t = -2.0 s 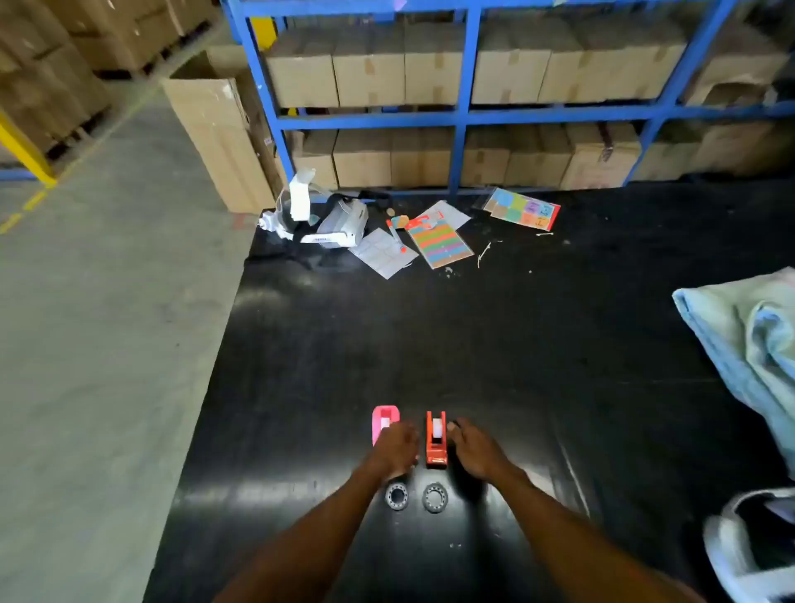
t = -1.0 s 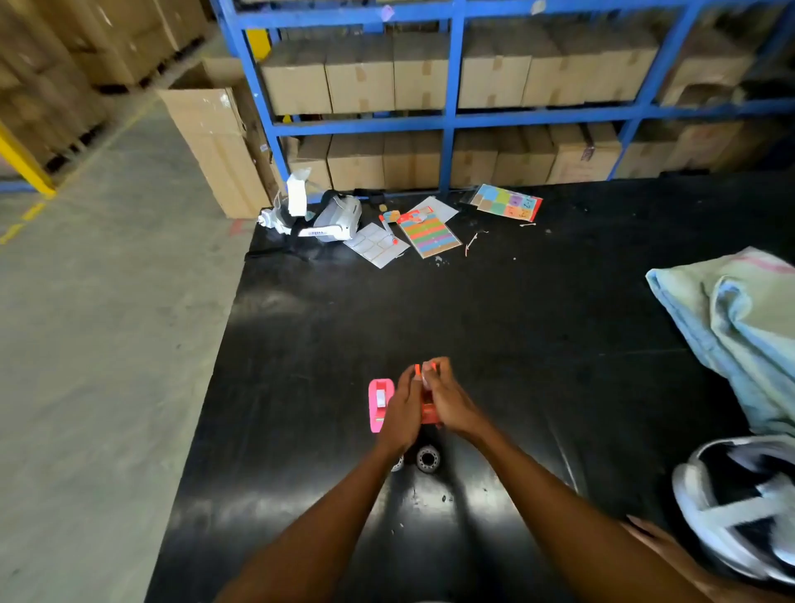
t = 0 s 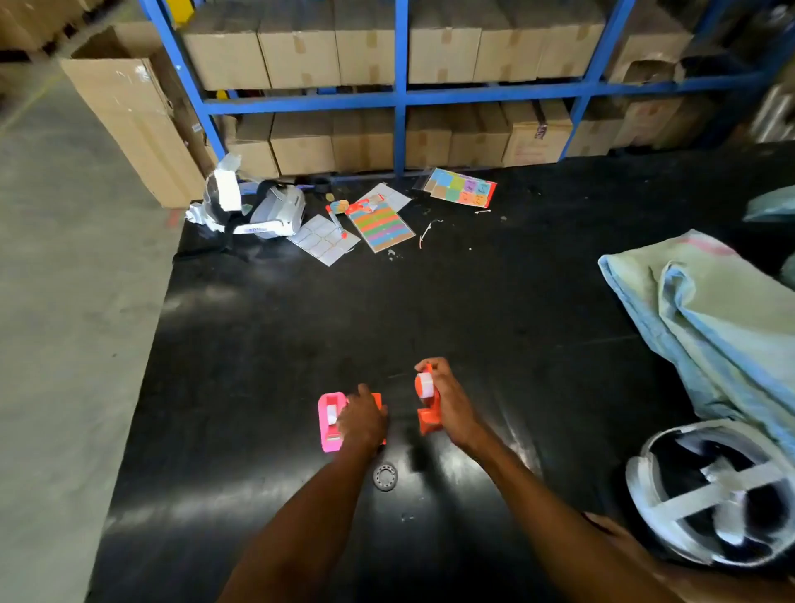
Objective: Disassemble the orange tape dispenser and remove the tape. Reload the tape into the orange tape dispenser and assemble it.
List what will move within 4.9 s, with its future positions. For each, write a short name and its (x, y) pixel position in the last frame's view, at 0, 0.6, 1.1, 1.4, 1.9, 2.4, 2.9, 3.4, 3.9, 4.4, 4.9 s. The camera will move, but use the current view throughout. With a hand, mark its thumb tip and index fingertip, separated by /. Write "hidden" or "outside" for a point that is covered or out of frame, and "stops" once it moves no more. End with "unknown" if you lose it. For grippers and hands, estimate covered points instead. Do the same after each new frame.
orange tape dispenser body: (431, 405) (427, 408) (439, 433) (443, 428) (456, 412) (446, 415) (440, 425) (421, 439) (403, 455) (383, 456) (391, 437)
orange dispenser side cover: (378, 407) (377, 403) (367, 424) stops
small clear tape roll: (425, 384) (419, 389) (431, 413) (424, 411) (430, 451) (429, 460) stops
small clear tape roll: (385, 476) (385, 476) (385, 476) (385, 476) (387, 475) (389, 474) (391, 473) (393, 443) (385, 447) (371, 432) (381, 420)
left hand: (383, 407)/(365, 396) (384, 402)/(370, 390) (435, 420)/(433, 411) (428, 417)/(426, 409) (440, 457)/(428, 449) (432, 460)/(415, 449) (400, 479)/(387, 462) (420, 452)/(399, 431) (400, 459)/(392, 426) (382, 447)/(369, 421) (381, 421)/(379, 408)
right hand: (430, 374)/(415, 373) (427, 377)/(413, 378) (442, 400)/(427, 401) (445, 397)/(432, 402) (458, 385)/(442, 385) (447, 390)/(435, 385) (440, 402)/(428, 399) (419, 416)/(411, 415) (400, 424)/(387, 426) (383, 416)/(364, 420) (390, 404)/(370, 414)

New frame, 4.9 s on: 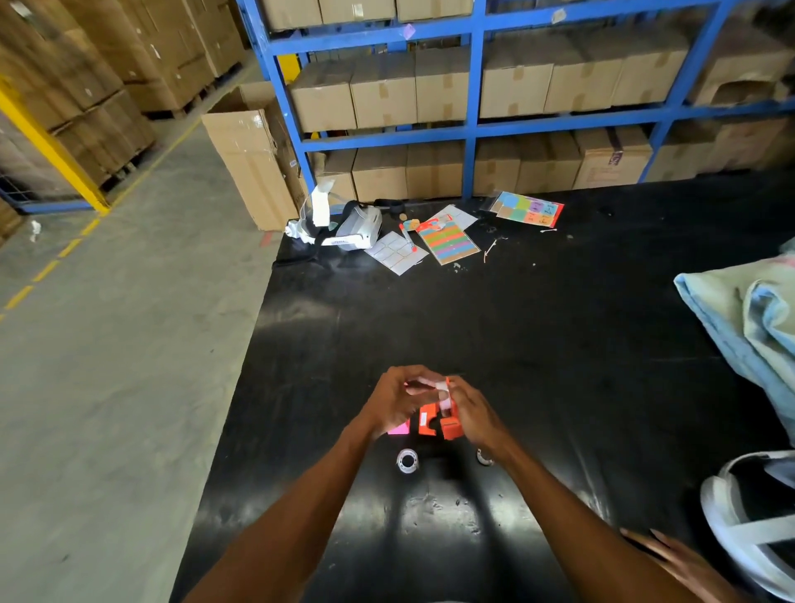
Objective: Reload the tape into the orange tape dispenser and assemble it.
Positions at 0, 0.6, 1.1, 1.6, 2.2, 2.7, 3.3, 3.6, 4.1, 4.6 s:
orange tape dispenser body: (451, 414) (462, 401) (462, 390) (466, 374) (472, 380) (469, 389) (458, 390) (455, 383) (443, 382) (427, 382)
orange dispenser side cover: (427, 420) (427, 420) (427, 420) (436, 389) (453, 372) (451, 387) (445, 386) (442, 379) (429, 376) (413, 377)
small clear tape roll: (443, 395) (454, 378) (456, 367) (463, 351) (468, 359) (463, 373) (454, 373) (452, 365) (439, 366) (422, 367)
left hand: (443, 394)/(442, 385) (449, 368)/(449, 375) (434, 368)/(437, 368) (431, 402)/(425, 389) (452, 368)/(452, 360) (453, 376)/(456, 371) (448, 377)/(448, 374) (445, 370)/(444, 369) (427, 361)/(459, 371) (412, 359)/(435, 370)
right hand: (452, 384)/(433, 391) (462, 374)/(447, 370) (463, 363)/(452, 361) (471, 350)/(459, 341) (476, 353)/(465, 345) (472, 360)/(460, 349) (463, 359)/(449, 352) (459, 352)/(443, 348) (453, 352)/(438, 341) (421, 367)/(418, 350)

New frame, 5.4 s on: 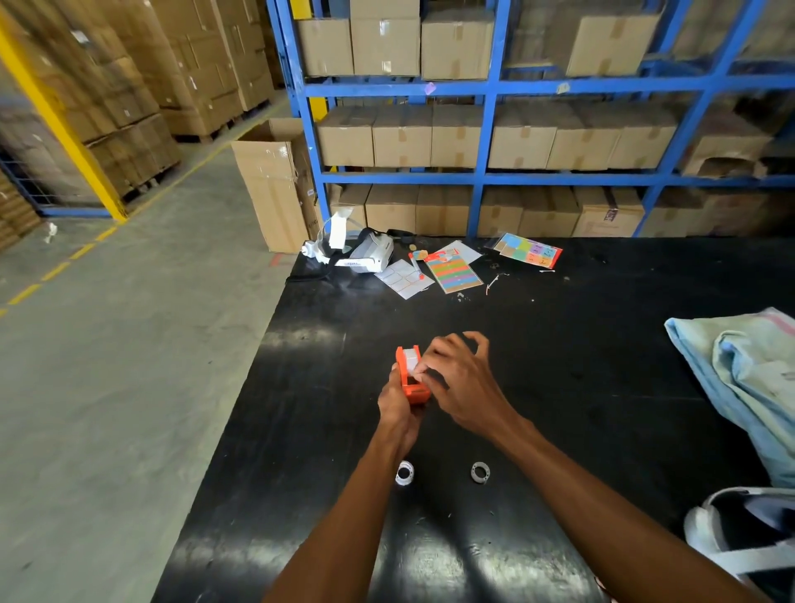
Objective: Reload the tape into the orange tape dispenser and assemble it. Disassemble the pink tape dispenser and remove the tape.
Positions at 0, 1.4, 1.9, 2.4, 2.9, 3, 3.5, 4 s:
orange tape dispenser body: (415, 382) (440, 406) (445, 422) (444, 422) (445, 416) stops
orange dispenser side cover: (402, 374) (430, 402) (437, 418) stops
small clear tape roll: (411, 361) (437, 392) (443, 410) stops
left hand: (398, 369)/(418, 371) (428, 396)/(436, 394) (441, 421)/(448, 419) (442, 423)/(448, 415) (385, 431)/(374, 396) (382, 443)/(372, 396) (397, 441)/(396, 395) (396, 429)/(390, 389)
right hand: (424, 370)/(422, 377) (446, 395)/(440, 393) (453, 414)/(446, 417) (452, 416)/(446, 417) (411, 408)/(410, 406) (403, 412)/(402, 403) (394, 410)/(399, 406) (400, 416)/(398, 412)

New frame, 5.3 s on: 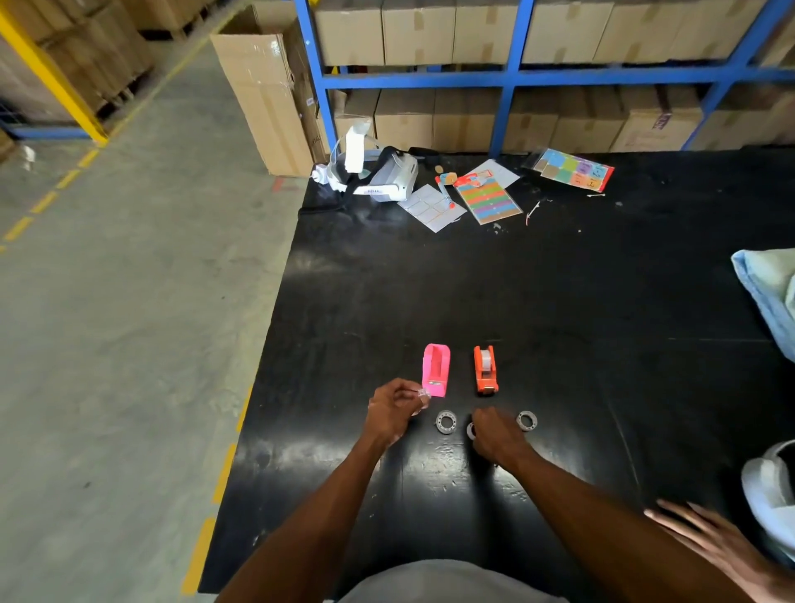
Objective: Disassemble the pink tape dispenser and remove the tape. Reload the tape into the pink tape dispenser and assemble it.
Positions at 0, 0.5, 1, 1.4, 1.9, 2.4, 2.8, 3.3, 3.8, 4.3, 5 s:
small clear tape roll: (446, 421) (445, 422) (439, 401) (441, 391) (446, 391) (451, 391) (449, 383) (446, 383) (449, 372) (449, 381) (439, 358)
small translucent tape spindle: (422, 394) (416, 394) (424, 398) (429, 393) (434, 395) (438, 392) (437, 387) (436, 387) hidden hidden hidden
left hand: (427, 402)/(420, 396) (421, 405)/(416, 396) (424, 410)/(424, 399) (435, 403)/(431, 395) (440, 401)/(438, 394) (440, 398)/(440, 391) (440, 394)/(440, 387) (436, 394)/(442, 387) (448, 392)/(460, 371) (443, 404)/(464, 384) (453, 382)/(428, 365)
right hand: (485, 432)/(481, 425) (443, 431)/(448, 399) (438, 413)/(436, 393) (443, 412)/(441, 387) (445, 404)/(447, 384) (454, 388)/(454, 385) (448, 400)/(452, 379) (446, 400)/(445, 374) (449, 375)/(447, 371) (447, 393)/(450, 371) (441, 363)/(436, 348)

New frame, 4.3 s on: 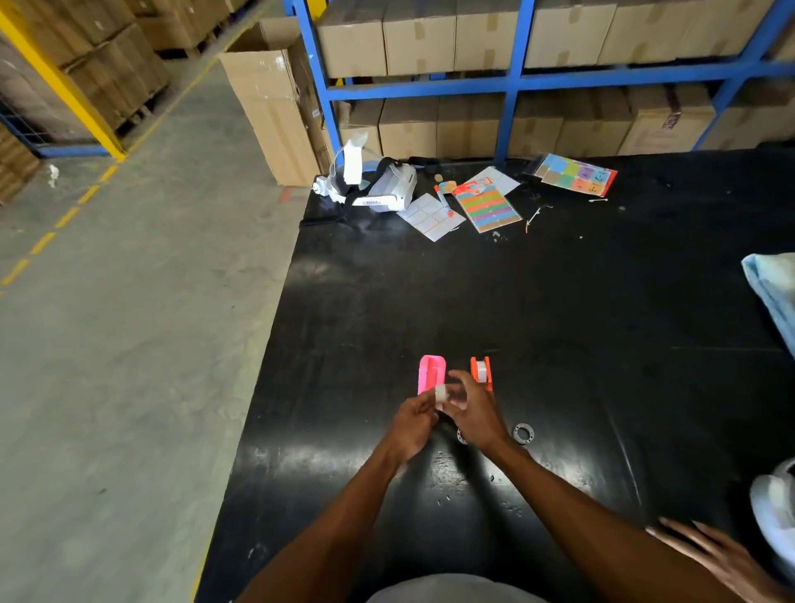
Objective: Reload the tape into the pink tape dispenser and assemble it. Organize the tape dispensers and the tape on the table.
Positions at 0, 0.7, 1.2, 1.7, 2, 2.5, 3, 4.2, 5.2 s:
small clear tape roll: (441, 394) (433, 370) stops
left hand: (434, 418)/(455, 397) (446, 394)/(423, 377) (450, 388)/(423, 354) (450, 391)/(428, 352) (450, 389)/(424, 352) (452, 389)/(429, 351) (451, 393)/(426, 349) (437, 402)/(425, 348) (432, 421)/(440, 390)
right hand: (439, 407)/(442, 384) (434, 375)/(430, 360) (438, 375)/(435, 362) (439, 375)/(436, 366) (438, 375)/(435, 366) (439, 374)/(437, 365) (437, 362)/(436, 363) (442, 397)/(442, 393) (503, 435)/(501, 434)

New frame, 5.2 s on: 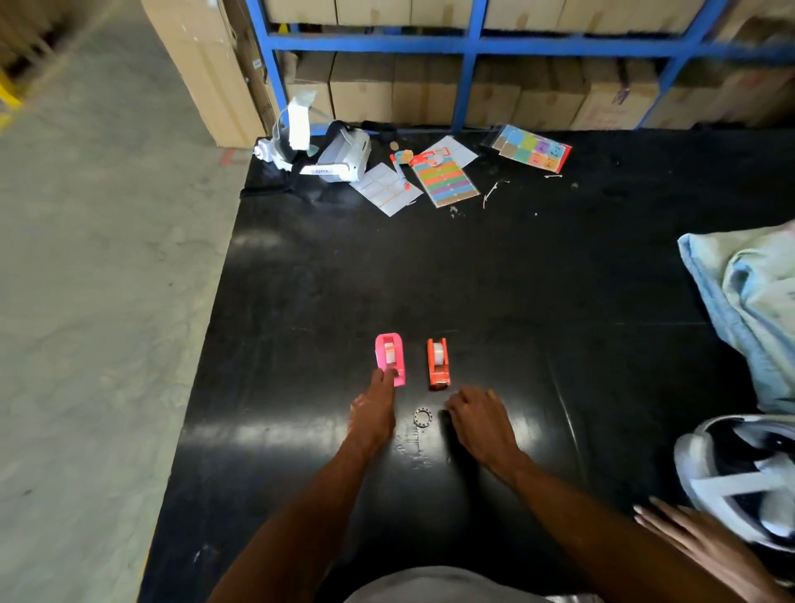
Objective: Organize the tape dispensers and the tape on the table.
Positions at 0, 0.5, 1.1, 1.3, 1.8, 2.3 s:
small clear tape roll: (476, 415) (483, 421) (383, 409) (348, 374) (352, 349) (351, 349)
small clear tape roll: (422, 418) (427, 420) (348, 405) (324, 375) (336, 360) (338, 357)
left hand: (388, 407)/(397, 375) (429, 438)/(433, 422) (356, 415)/(349, 394) (327, 386)/(325, 363) (336, 368)/(338, 353) (341, 372)/(340, 345)
right hand: (459, 417)/(457, 416) (484, 429)/(477, 414) (389, 415)/(386, 399) (362, 382)/(359, 368) (365, 357)/(358, 340) (358, 364)/(356, 340)

